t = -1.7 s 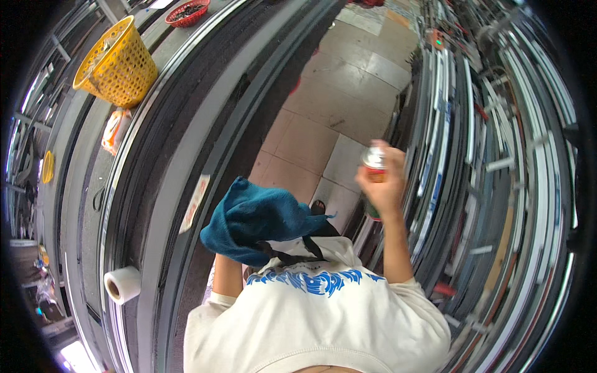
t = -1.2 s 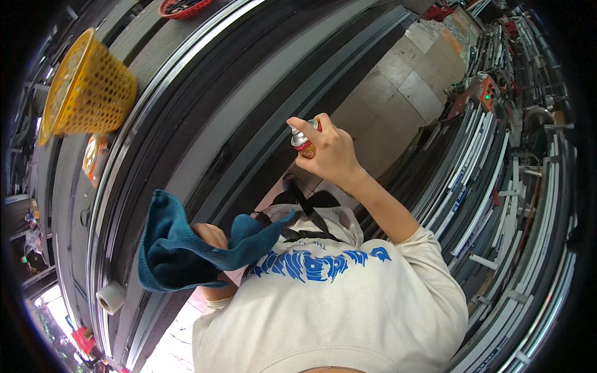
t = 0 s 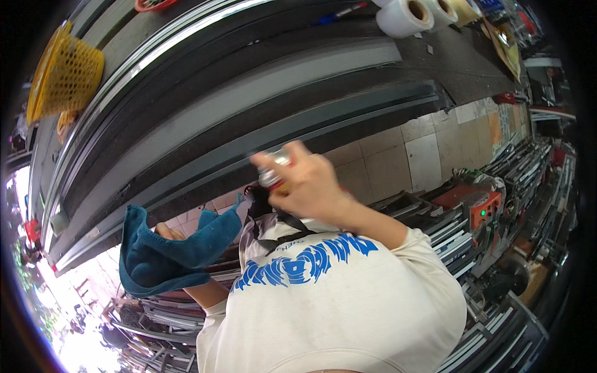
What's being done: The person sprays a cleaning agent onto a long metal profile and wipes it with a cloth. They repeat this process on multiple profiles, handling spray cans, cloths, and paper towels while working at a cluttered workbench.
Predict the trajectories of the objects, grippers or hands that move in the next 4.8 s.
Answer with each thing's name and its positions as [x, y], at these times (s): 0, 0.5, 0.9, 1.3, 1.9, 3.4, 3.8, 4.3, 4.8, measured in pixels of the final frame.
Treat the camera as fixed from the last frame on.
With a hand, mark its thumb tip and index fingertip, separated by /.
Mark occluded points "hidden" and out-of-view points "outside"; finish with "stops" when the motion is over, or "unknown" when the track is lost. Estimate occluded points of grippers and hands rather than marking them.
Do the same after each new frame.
green and red spray can: [274, 173] [308, 217] [327, 228] [423, 183] [497, 102] [477, 39] stops
teal cloth: [168, 256] [114, 242] [183, 191] [201, 182] [279, 150] [137, 206] [132, 200] [120, 214] [197, 223]
long dark grey metal profile: [121, 216] [121, 216] [121, 216] [121, 216] [121, 216] [121, 216] [121, 216] [121, 216] [98, 281]
left hand: [156, 247]/[155, 227] [121, 224]/[110, 214] [197, 200]/[180, 175] [249, 163]/[234, 143] [326, 147]/[318, 114] [123, 212]/[109, 208] [114, 212]/[108, 218] [123, 206]/[121, 209] [171, 205]/[161, 198]
right hand: [279, 193]/[258, 157] [310, 183]/[336, 144] [337, 198]/[378, 178] [432, 156]/[467, 134] [500, 82]/[532, 82] [396, 77]/[394, 63] [306, 135]/[308, 95] [306, 126]/[302, 94] [294, 104]/[304, 103]

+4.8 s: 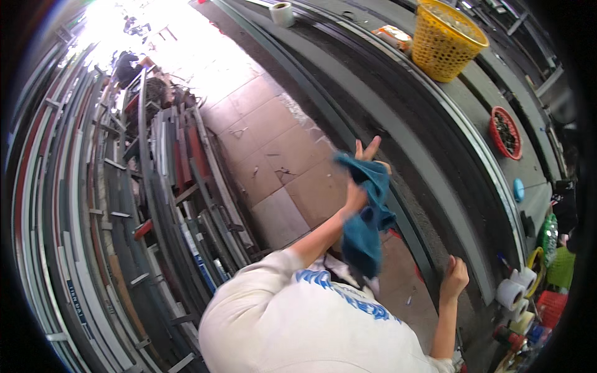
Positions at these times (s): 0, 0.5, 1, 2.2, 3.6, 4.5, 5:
green and red spray can: [509, 338] [509, 338] [509, 338] [509, 338] [405, 294] [391, 322] [505, 352]
teal cloth: [367, 210] [359, 184] [332, 165] [294, 169] [357, 246] [360, 257] [445, 292]
long dark grey metal profile: [303, 84] [289, 66] [283, 61] [334, 114] stops
left hand: [382, 184]/[386, 173] [367, 150]/[355, 130] [324, 141]/[337, 130] [341, 180]/[338, 160] [358, 215]/[392, 216] [357, 227]/[378, 213] [451, 297]/[469, 286]
right hand: [456, 259]/[456, 265] [421, 265]/[439, 247] [433, 276]/[448, 254] [496, 352]/[499, 367] [380, 304]/[399, 295] [383, 327]/[407, 319] unknown

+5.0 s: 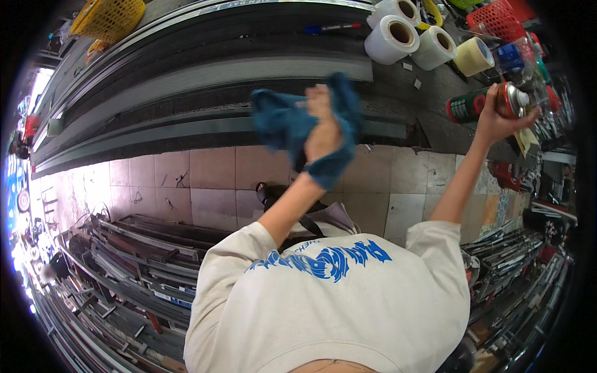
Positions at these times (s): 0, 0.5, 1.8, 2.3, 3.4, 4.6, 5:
green and red spray can: [485, 104] [481, 100] [467, 90] [467, 90] [467, 90] [467, 90] hidden
teal cloth: [303, 126] [191, 133] [213, 127] [400, 139] [175, 134] [92, 145] [92, 152]
left hand: [325, 120]/[321, 91] [185, 123]/[171, 107] [141, 140]/[137, 132] [134, 144]/[136, 137] [73, 140]/[69, 134] [73, 138]/[72, 130] [52, 156]/[49, 156]
right hand: [486, 84]/[534, 107] [480, 83]/[520, 104] [191, 137]/[186, 126] [415, 131]/[413, 115] [179, 140]/[170, 124] [91, 146]/[85, 142] [95, 151]/[89, 143]

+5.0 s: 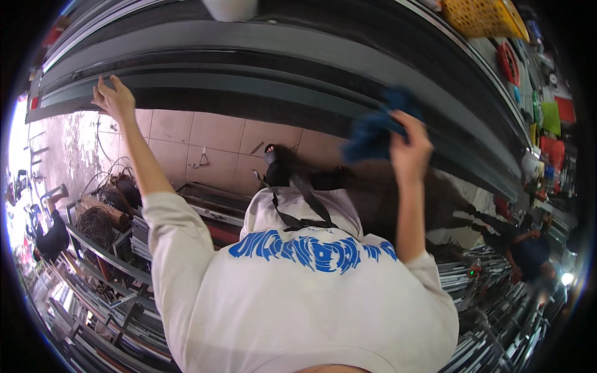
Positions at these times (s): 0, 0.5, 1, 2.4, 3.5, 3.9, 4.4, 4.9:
teal cloth: [381, 129] [249, 86] [392, 136] [131, 82] [99, 92] [96, 91] stops
left hand: [116, 71]/[103, 69] [108, 76]/[96, 72] [110, 79]/[106, 71] [71, 81]/[70, 78] [55, 95]/[47, 101] [56, 92]/[47, 101] [55, 92]/[47, 101] [47, 103]/[49, 103]
right hand: [398, 134]/[395, 117] [212, 84]/[201, 74] [405, 124]/[405, 114] [127, 89]/[119, 77] [99, 98]/[99, 92] [99, 97]/[94, 87] [96, 95]/[93, 86] [97, 86]/[90, 80]

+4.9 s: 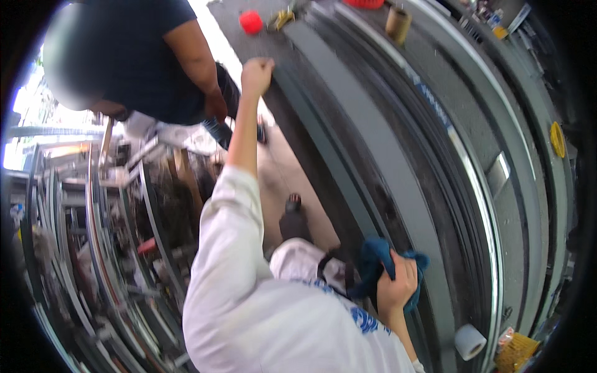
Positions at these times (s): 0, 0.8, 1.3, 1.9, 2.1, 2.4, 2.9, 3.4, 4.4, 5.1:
teal cloth: [384, 270] [311, 130] [310, 108] [405, 326] [381, 274] [413, 345] [399, 297] [406, 324] outside outside
left hand: [273, 62]/[271, 64] [274, 68]/[278, 68] [268, 68]/[272, 60] [303, 81]/[304, 67] [339, 128]/[345, 114] [376, 164]/[381, 146] [366, 141]/[357, 137] [396, 234]/[396, 232] outside outside
right hand: [389, 266]/[393, 251] [324, 146]/[327, 126] [282, 89]/[288, 83] [412, 330]/[420, 324] [372, 280]/[391, 273] [411, 346]/[423, 345] [384, 294]/[400, 290] [400, 316]/[408, 315] outside outside

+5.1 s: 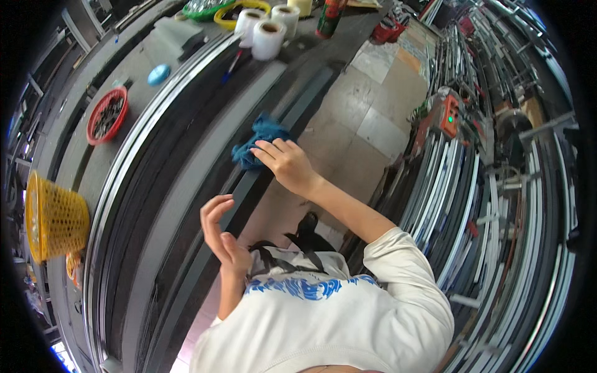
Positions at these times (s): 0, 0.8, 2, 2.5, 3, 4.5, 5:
green and red spray can: [330, 16] [330, 16] outside outside outside hidden hidden
teal cloth: [259, 143] [362, 5] [325, 8] [325, 8] [325, 8] hidden hidden
left hand: [216, 237]/[225, 210] [345, 27]/[314, 10] outside [347, 23]/[328, 24] [380, 125]/[341, 122] outside outside
right hand: [283, 145]/[270, 136] outside [352, 12]/[345, 12] [336, 9]/[326, 7] [319, 63]/[306, 66] outside outside

